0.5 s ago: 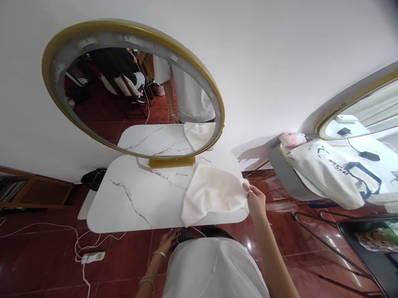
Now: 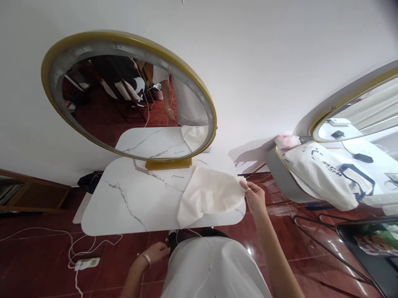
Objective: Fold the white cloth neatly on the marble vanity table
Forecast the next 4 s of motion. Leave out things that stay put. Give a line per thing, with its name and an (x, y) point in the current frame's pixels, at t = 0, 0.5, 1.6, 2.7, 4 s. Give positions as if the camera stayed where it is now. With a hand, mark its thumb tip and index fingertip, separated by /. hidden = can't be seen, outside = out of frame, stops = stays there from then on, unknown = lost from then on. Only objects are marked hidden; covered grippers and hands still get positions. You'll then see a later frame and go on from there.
white cloth: (209, 193) (240, 193) (256, 172) (234, 166) (211, 191)
left hand: (174, 244)/(167, 251) (231, 191)/(228, 178) (208, 180)/(206, 180) (193, 162)/(192, 163) (199, 183)/(198, 172)
right hand: (241, 182)/(240, 183) (254, 172)/(254, 166) (284, 151)/(288, 145) (295, 136)/(302, 133) (221, 181)/(220, 172)

